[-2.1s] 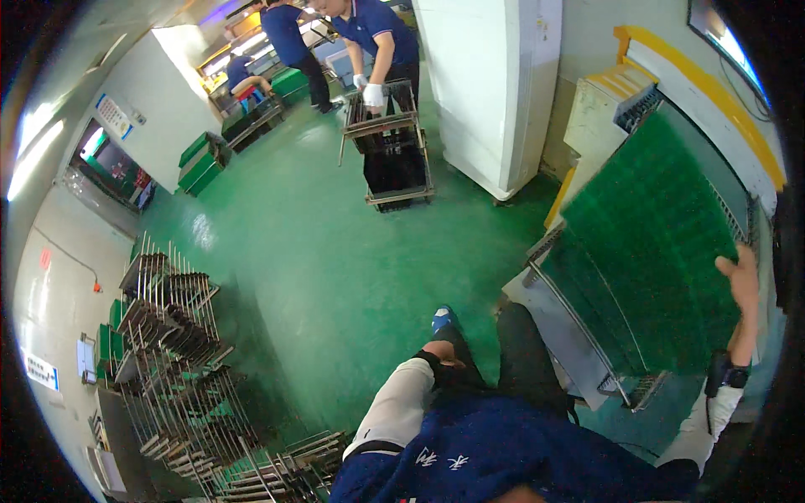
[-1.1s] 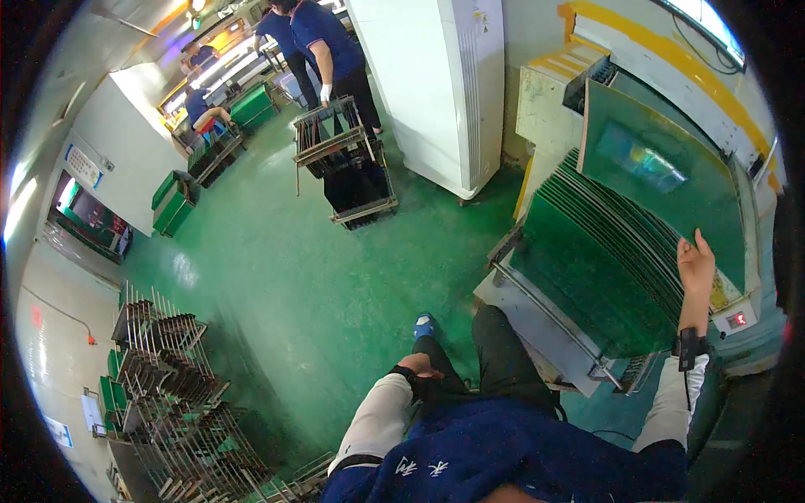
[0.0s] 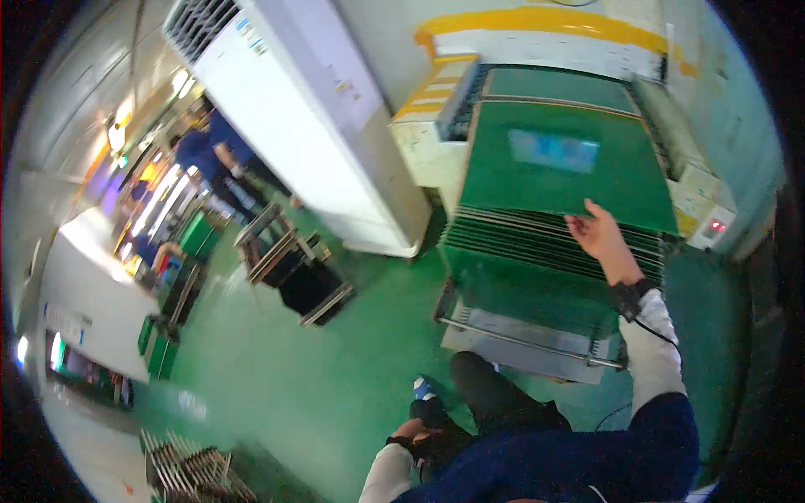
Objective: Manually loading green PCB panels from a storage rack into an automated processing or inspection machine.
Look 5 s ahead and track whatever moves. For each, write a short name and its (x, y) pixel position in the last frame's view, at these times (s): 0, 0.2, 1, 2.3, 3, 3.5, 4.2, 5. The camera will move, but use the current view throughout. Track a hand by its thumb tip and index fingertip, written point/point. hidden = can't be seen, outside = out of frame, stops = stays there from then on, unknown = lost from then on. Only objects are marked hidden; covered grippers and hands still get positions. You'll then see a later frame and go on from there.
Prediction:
green PCB panel: (562, 161) (562, 163) (572, 149) (575, 137) (576, 131) (556, 129) stops
right hand: (589, 201)/(581, 206) (595, 193)/(588, 198) (593, 181)/(587, 184) (582, 167)/(576, 172) (589, 159)/(580, 166) (548, 255)/(549, 251) (540, 279)/(543, 268) (545, 274)/(551, 255)

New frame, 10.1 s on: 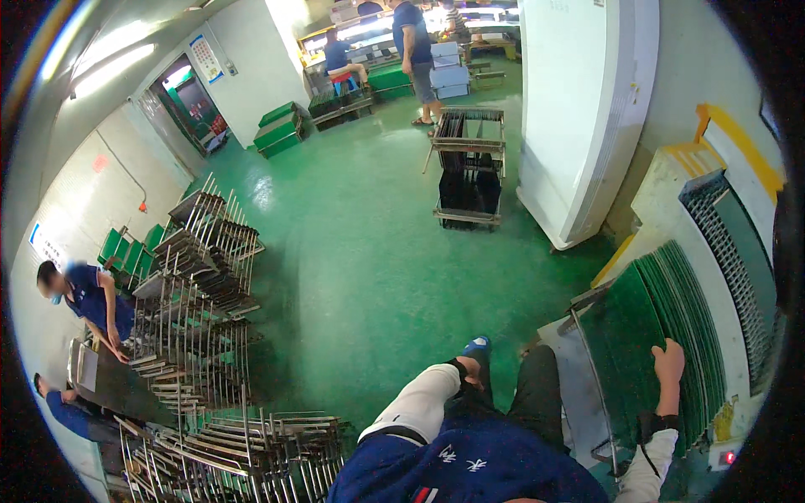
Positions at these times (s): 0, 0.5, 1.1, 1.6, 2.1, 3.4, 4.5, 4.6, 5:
green PCB panel: (625, 352) (684, 326) (743, 253) (733, 303) (734, 303) (736, 287) (743, 286) (737, 277) (744, 285)
right hand: (658, 350)/(670, 340) (738, 334)/(748, 320) (754, 362)/(753, 351) (725, 353)/(722, 353) (718, 345)/(714, 343) (725, 323)/(724, 321) (723, 322)/(729, 321) (726, 319)/(726, 317) (732, 318)/(725, 316)

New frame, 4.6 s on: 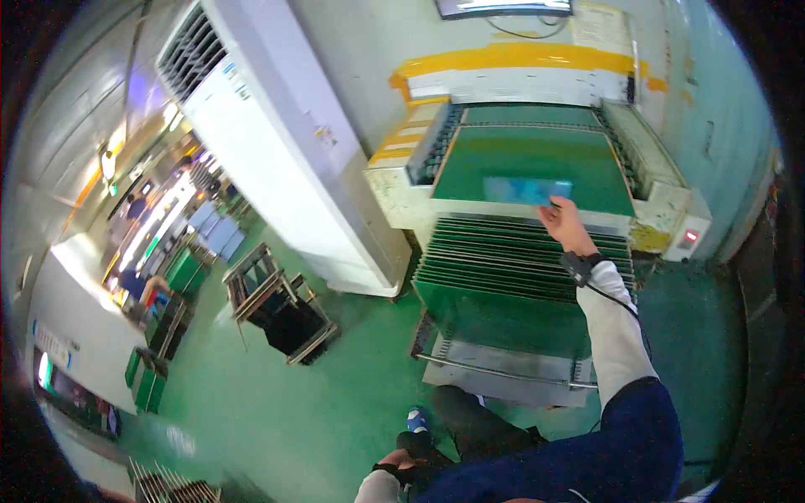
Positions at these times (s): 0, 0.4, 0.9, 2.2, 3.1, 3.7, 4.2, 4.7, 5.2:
green PCB panel: (532, 167) (547, 163) (522, 152) stops
right hand: (559, 202)/(558, 200) (562, 195)/(555, 202) (552, 200)/(543, 209) (522, 300)/(522, 290) (522, 300)/(526, 282) stops

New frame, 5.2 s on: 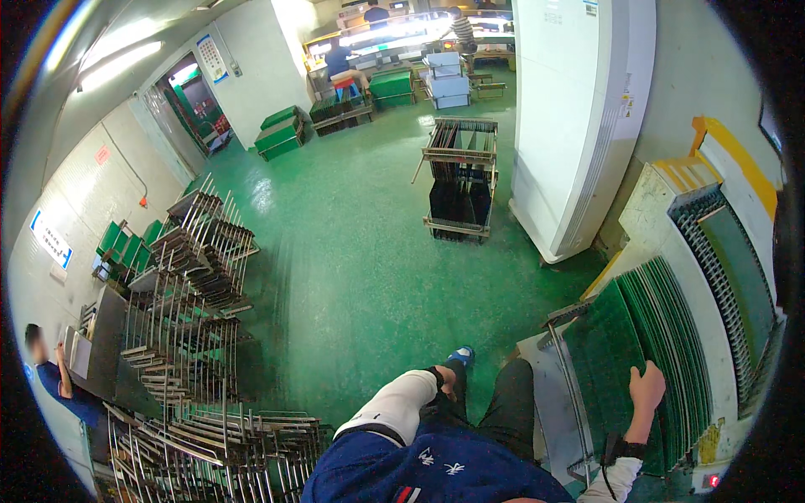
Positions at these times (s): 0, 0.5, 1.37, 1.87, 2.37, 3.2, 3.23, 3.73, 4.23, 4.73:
green PCB panel: (605, 365) (605, 365) (605, 365) (629, 366) (709, 320) (715, 316) (716, 317) (723, 315) (724, 308) (724, 306)
left hand: (452, 402)/(444, 387) (448, 397)/(441, 387) (449, 400)/(441, 387) (453, 395)/(442, 384) (454, 394)/(445, 384) (441, 392)/(432, 384) stops
right hand: (637, 370)/(652, 361) (636, 368)/(651, 360) (636, 368)/(650, 359) (663, 359)/(679, 348) (758, 365)/(757, 355) (707, 366)/(702, 367) (706, 363)/(702, 364) (706, 352)/(699, 350) (709, 340)/(704, 339) (711, 339)/(705, 338)

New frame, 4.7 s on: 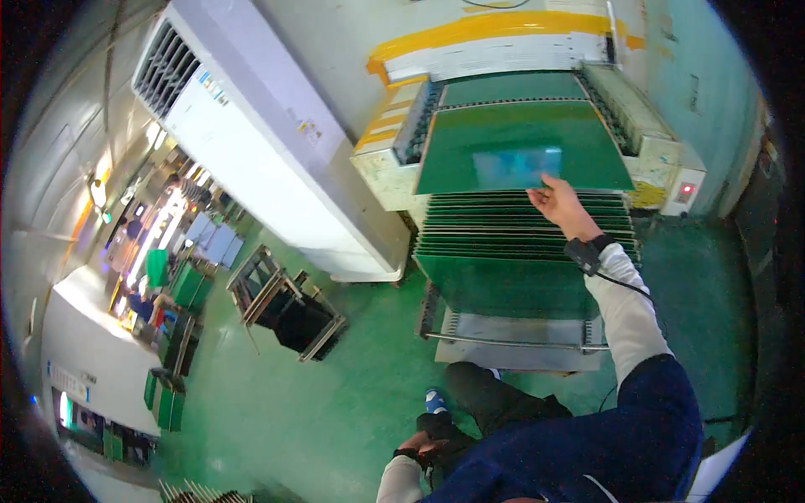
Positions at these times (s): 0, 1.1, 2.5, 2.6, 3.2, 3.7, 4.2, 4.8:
green PCB panel: (519, 148) (501, 143) (469, 157) stops
left hand: (443, 443)/(430, 446) (448, 438)/(439, 435) (451, 433)/(442, 435) (450, 434)/(441, 436) (454, 435)/(439, 439) stops
right hand: (544, 174)/(540, 179) (552, 164)/(542, 166) (526, 272)/(517, 256) (527, 266)/(524, 254) (527, 264)/(529, 246) stops

